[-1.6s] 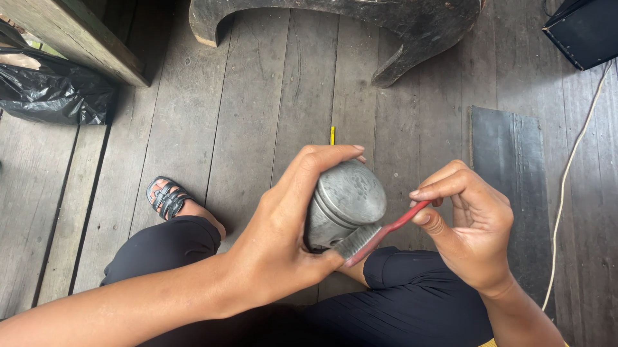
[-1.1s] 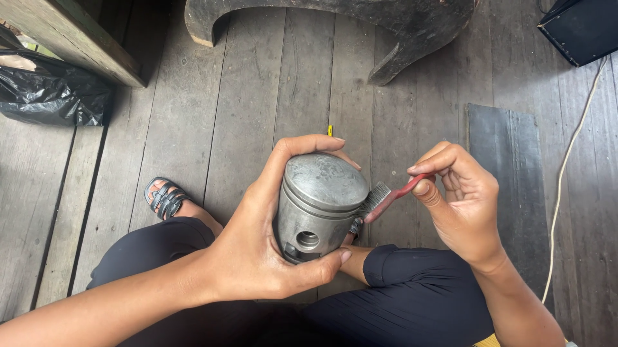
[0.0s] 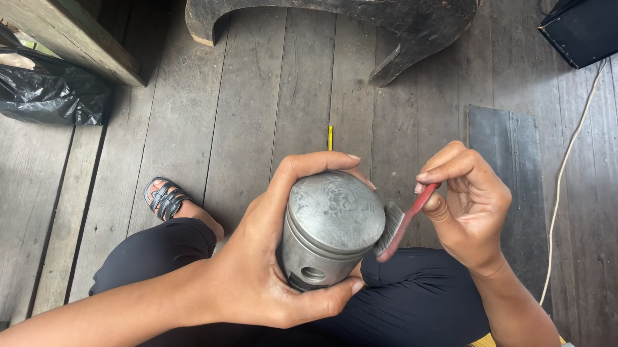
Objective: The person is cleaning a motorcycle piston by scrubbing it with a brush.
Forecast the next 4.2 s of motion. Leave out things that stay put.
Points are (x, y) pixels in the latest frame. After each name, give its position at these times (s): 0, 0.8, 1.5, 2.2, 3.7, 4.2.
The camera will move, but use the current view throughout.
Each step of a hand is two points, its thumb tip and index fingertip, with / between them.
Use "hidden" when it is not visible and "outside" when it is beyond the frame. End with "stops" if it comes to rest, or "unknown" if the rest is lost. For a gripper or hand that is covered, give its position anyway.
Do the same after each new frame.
silver metal piston: (330, 228) (335, 215) (330, 201) (327, 207) (325, 214) (325, 192)
red-handled wire brush: (408, 216) (386, 237) (382, 224) (395, 197) (400, 207) (383, 213)
left hand: (354, 284)/(348, 159) (344, 274)/(344, 156) (347, 258)/(346, 160) (348, 260)/(352, 173) (353, 264)/(325, 160) (335, 247)/(326, 137)
right hand: (416, 196)/(426, 182) (400, 210)/(415, 194) (399, 205)/(411, 190) (404, 188)/(411, 174) (408, 189)/(421, 173) (396, 194)/(412, 179)

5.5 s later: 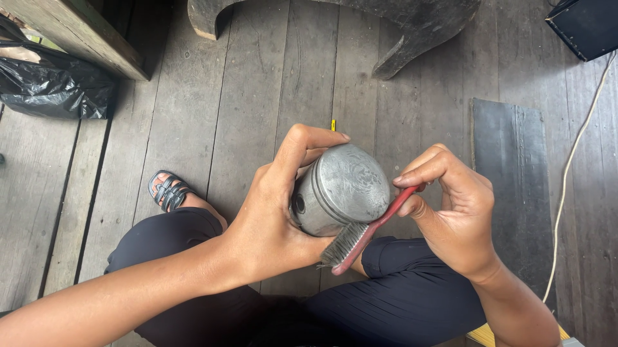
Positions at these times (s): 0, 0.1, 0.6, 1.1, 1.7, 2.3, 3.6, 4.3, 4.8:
silver metal piston: (340, 191) (337, 190) (331, 197) (319, 197) (318, 188) (331, 177) (312, 178) (314, 184) (323, 184)
red-handled wire brush: (375, 227) (379, 222) (397, 203) (396, 187) (371, 214) (356, 212) (395, 177) (389, 188) (373, 201)
left hand: (356, 241)/(342, 143) (356, 244)/(338, 140) (353, 246)/(330, 141) (343, 246)/(317, 141) (341, 237)/(308, 138) (355, 228)/(339, 130) (345, 225)/(324, 125) (347, 231)/(329, 132) (353, 231)/(330, 131)
right hand: (390, 208)/(401, 186) (394, 203)/(405, 183) (405, 188)/(412, 171) (407, 178)/(414, 163) (389, 201)/(399, 182) (374, 201)/(389, 183) (402, 178)/(413, 166) (398, 186)/(409, 171) (385, 196)/(398, 178)

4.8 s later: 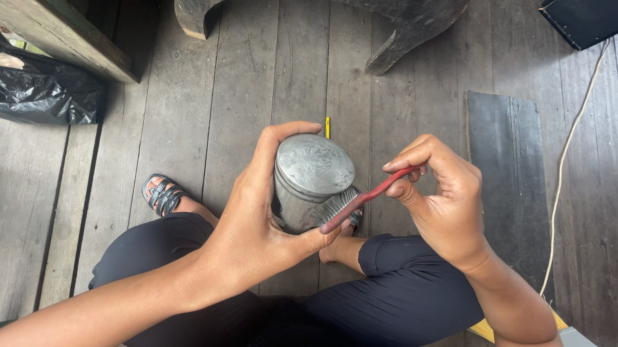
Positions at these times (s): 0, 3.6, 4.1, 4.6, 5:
silver metal piston: (311, 182) (360, 206) (325, 190) (278, 198) (300, 224)
red-handled wire brush: (366, 198) hidden (512, 192) (364, 161) (366, 208)
left hand: (344, 229)/(316, 128) (380, 247)/(369, 161) (354, 235)/(334, 137) (308, 229)/(290, 157) (329, 272)/(310, 178)

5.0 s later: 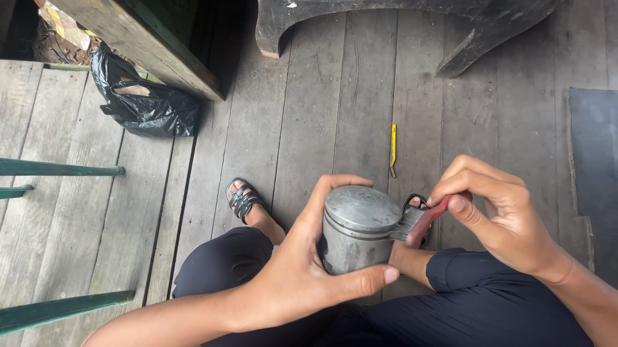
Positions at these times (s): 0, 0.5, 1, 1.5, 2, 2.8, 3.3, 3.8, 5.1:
silver metal piston: (359, 229) (394, 246) (416, 241) (391, 238) (374, 232) (382, 236) (358, 220) (338, 224) (346, 207)
red-handled wire brush: (430, 216) (455, 243) (429, 263) (445, 236) (456, 199) (410, 230) (422, 223) (434, 219) (423, 199)
left hand: (387, 277)/(369, 186) (408, 296)/(399, 190) (405, 290)/(416, 190) (400, 286)/(386, 190) (389, 266)/(391, 213) (405, 271)/(399, 209) (387, 259)/(373, 190) (364, 257)/(356, 195) (372, 238)/(357, 177)
right hand: (444, 204)/(434, 210) (465, 220)/(450, 220) (456, 243)/(458, 230) (469, 224)/(474, 218) (479, 196)/(479, 197) (434, 225)/(440, 219) (447, 219)/(453, 215) (458, 213)/(462, 215) (443, 198)/(448, 197)

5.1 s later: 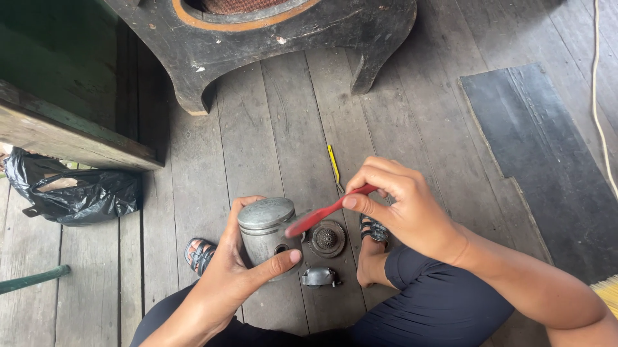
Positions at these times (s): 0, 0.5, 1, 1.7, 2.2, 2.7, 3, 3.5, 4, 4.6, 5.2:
silver metal piston: (270, 236) (273, 237) (286, 229) (266, 239) (252, 248) (287, 233) (287, 226) (258, 233) (256, 240) (289, 219) (284, 237)
red-handled wire brush: (328, 210) (337, 209) (289, 226) (317, 214) (335, 202) (279, 232) (286, 221) (334, 190) (334, 210) (307, 211) (334, 241)
left hand: (297, 258)/(277, 207) (299, 263)/(277, 208) (312, 253)/(288, 199) (292, 264)/(271, 212) (279, 269)/(255, 216) (311, 256)/(289, 208) (307, 235)/(295, 200) (275, 242)/(263, 203) (279, 261)/(255, 205) (313, 237)/(286, 186) (306, 294)/(282, 194)
right hand: (342, 205)/(349, 202) (352, 203)/(353, 204) (306, 218)/(316, 215) (330, 209)/(338, 208) (350, 200)/(352, 202) (297, 227)/(305, 218) (299, 219)/(306, 200) (345, 190)/(354, 182) (346, 207)/(350, 197) (318, 211)/(332, 192) (348, 232)/(355, 219)

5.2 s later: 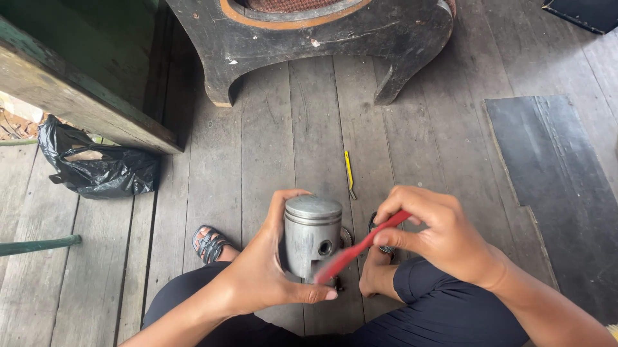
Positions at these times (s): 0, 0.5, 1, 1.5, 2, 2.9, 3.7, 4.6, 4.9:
red-handled wire brush: (361, 247) (358, 251) (365, 219) (367, 208) (352, 248) (359, 230) (360, 210) (348, 234) (358, 205)
left hand: (331, 296)/(313, 194) (326, 289)/(323, 205) (327, 281)/(316, 199) (328, 284)/(317, 201) (329, 285)/(309, 187) (330, 280)/(314, 190) stops
right hand: (376, 239)/(385, 226) (372, 243)/(383, 228) (376, 223)/(387, 208) (375, 216)/(387, 204) (367, 247)/(380, 228) (371, 234)/(381, 219) (367, 219)/(379, 207) (362, 235)/(371, 224) (366, 215)/(374, 206)

